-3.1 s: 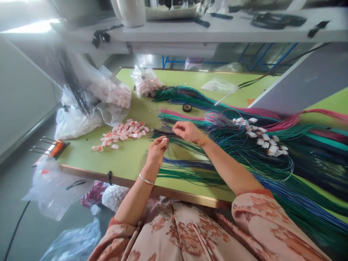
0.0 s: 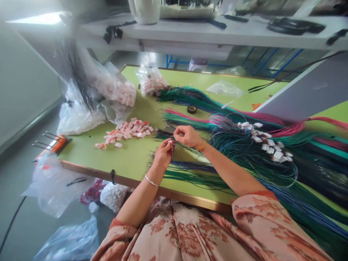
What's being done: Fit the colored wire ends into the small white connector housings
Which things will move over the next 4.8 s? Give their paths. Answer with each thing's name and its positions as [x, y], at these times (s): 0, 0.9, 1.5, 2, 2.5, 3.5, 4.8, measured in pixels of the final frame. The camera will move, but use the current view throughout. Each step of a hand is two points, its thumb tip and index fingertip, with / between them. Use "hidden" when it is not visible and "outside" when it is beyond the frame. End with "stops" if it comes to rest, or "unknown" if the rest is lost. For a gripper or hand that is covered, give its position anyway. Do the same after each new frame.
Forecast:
teal wire: [175, 136] [176, 143] [187, 138] [188, 138] [188, 139] hidden hidden
pink wire: hidden hidden hidden [182, 113] [175, 108] [177, 138] [177, 140]
right hand: [175, 137]/[176, 138] [176, 144]/[176, 145] [184, 119]/[182, 121] [184, 115]/[183, 116] [175, 110]/[174, 111] [178, 142]/[178, 141] [178, 143]/[178, 144]

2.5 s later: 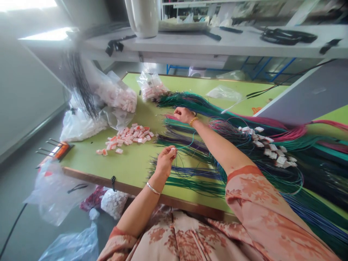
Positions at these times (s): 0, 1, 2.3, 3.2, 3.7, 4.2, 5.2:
white connector housing with wires: [173, 150] [172, 148] [175, 149] [261, 121] [254, 132] [261, 137] hidden
pink wire: [175, 114] [177, 144] [177, 146] hidden hidden hidden hidden
left hand: [176, 149]/[174, 148] [174, 147]/[171, 145] [176, 147]/[173, 146] [168, 143]/[171, 142] [169, 145]/[172, 142] [122, 159]/[127, 150] [136, 164]/[134, 161]
right hand: [175, 116]/[174, 116] [178, 147]/[178, 147] [178, 148]/[178, 149] [251, 126]/[259, 117] [248, 135]/[260, 128] [200, 179]/[197, 179] [160, 177]/[158, 176]

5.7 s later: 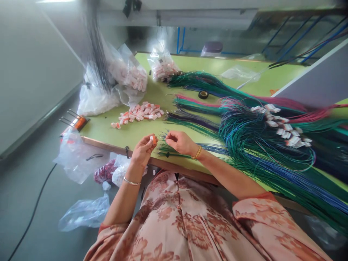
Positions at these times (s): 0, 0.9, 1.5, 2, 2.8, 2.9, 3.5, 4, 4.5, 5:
white and orange connector housing: [153, 138] [165, 141] [167, 143] [166, 143] [167, 149] [167, 149] [171, 150] [171, 151] [169, 149] [168, 144]
green wire: [166, 141] [171, 144] [172, 144] [170, 145] [182, 154] [182, 154] [186, 157] [186, 158] [184, 155] hidden
blue wire: hidden hidden hidden hidden hidden hidden [190, 145] [184, 144] [168, 135] [173, 140]
left hand: [154, 139]/[153, 136] [165, 142]/[163, 139] [166, 143]/[165, 139] [167, 143]/[166, 141] [169, 148]/[167, 145] [169, 149]/[167, 145] [174, 150]/[172, 147] [175, 151]/[173, 148] [171, 149]/[170, 146] [168, 143]/[167, 140]
right hand: [167, 142]/[167, 143] [172, 146]/[173, 147] [174, 146]/[175, 148] [170, 148]/[172, 150] [195, 145]/[195, 145] [195, 145]/[195, 146] [193, 148]/[193, 151] [186, 147]/[186, 147] [170, 137]/[170, 138] [174, 143]/[175, 144]

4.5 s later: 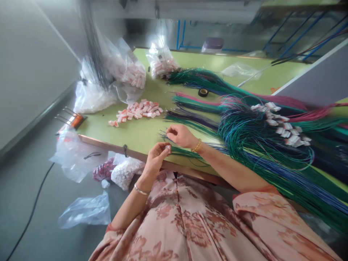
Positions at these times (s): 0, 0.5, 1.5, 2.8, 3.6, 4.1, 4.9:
white and orange connector housing: [168, 148] [167, 142] [170, 144] [169, 139] stops
blue wire: [166, 133] [172, 139] [173, 145] [181, 143] [181, 143] [179, 142] hidden
thin black wire: hidden hidden hidden hidden [186, 118] [164, 117] [174, 138]
left hand: [170, 148]/[169, 145] [167, 142]/[166, 139] [171, 143]/[169, 141] [171, 138]/[169, 137] [171, 138]/[169, 136] stops
right hand: [169, 135]/[168, 137] [172, 142]/[174, 143] [175, 147]/[177, 151] [186, 122]/[185, 124] [187, 121]/[186, 121] [165, 120]/[165, 121] [175, 140]/[177, 142]

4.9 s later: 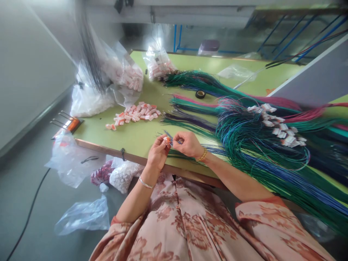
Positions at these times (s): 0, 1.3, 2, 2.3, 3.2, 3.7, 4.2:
thin black wire: [172, 141] [179, 145] [179, 146] [180, 145] hidden hidden hidden
thin dark purple wire: hidden hidden [171, 113] [174, 109] [174, 127] [176, 137] [175, 137]
left hand: [167, 140]/[165, 137] [170, 139]/[168, 138] [170, 140]/[168, 139] [171, 139]/[169, 138] [170, 135]/[168, 134] [171, 135]/[169, 133] [174, 135]/[171, 135]
right hand: [173, 143]/[175, 145] [185, 118]/[184, 119] [172, 116]/[171, 117] [175, 112]/[174, 111] [174, 129]/[175, 130] [178, 139]/[179, 140] [176, 140]/[178, 142]

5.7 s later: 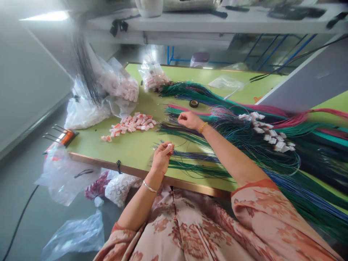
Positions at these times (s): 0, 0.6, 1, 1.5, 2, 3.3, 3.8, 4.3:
white and orange connector housing: [171, 146] [176, 140] stops
thin dark wire: [179, 120] [181, 139] [181, 140] [181, 141] [181, 141] [185, 144] stops
teal wire: hidden hidden hidden hidden hidden [188, 116] [182, 114] [192, 103]
left hand: [172, 145]/[170, 144] [178, 139]/[175, 137] stops
right hand: [180, 122]/[179, 123] [183, 141]/[184, 142] [183, 142]/[184, 142] [183, 143]/[184, 143] [182, 143]/[184, 144] [189, 119]/[188, 119] [182, 119]/[183, 120] [191, 101]/[193, 103]

